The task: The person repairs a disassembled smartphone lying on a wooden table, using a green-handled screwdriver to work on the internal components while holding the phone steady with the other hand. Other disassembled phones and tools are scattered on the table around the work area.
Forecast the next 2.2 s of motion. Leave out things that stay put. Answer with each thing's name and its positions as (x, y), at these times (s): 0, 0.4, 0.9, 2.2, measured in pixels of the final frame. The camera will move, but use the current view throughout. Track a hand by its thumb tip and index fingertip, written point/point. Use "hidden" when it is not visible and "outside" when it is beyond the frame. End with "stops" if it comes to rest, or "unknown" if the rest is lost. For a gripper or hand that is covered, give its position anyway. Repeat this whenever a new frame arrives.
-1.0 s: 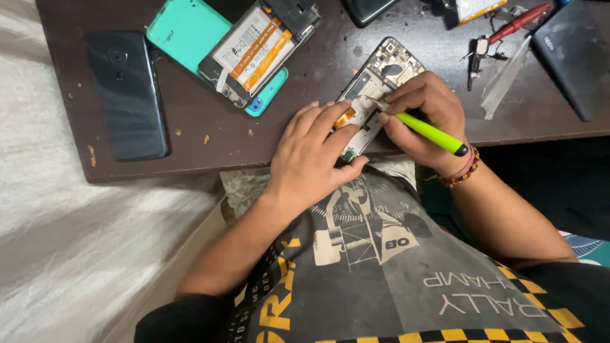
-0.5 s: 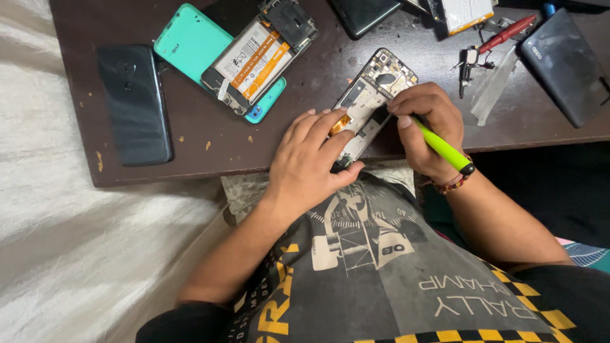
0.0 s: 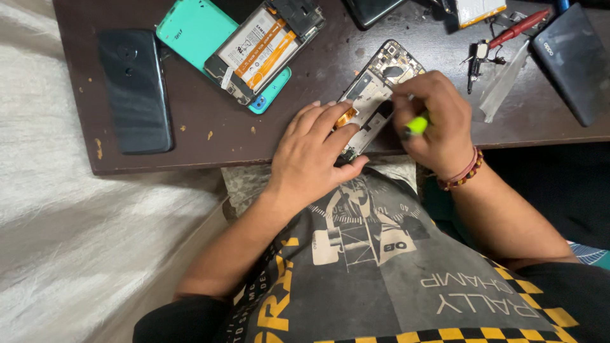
green-handled screwdriver: (416, 125) (373, 113) (352, 111) (410, 92)
right hand: (403, 96)/(401, 92) (364, 107)/(363, 76) (364, 106)/(358, 90) (397, 105)/(405, 74)

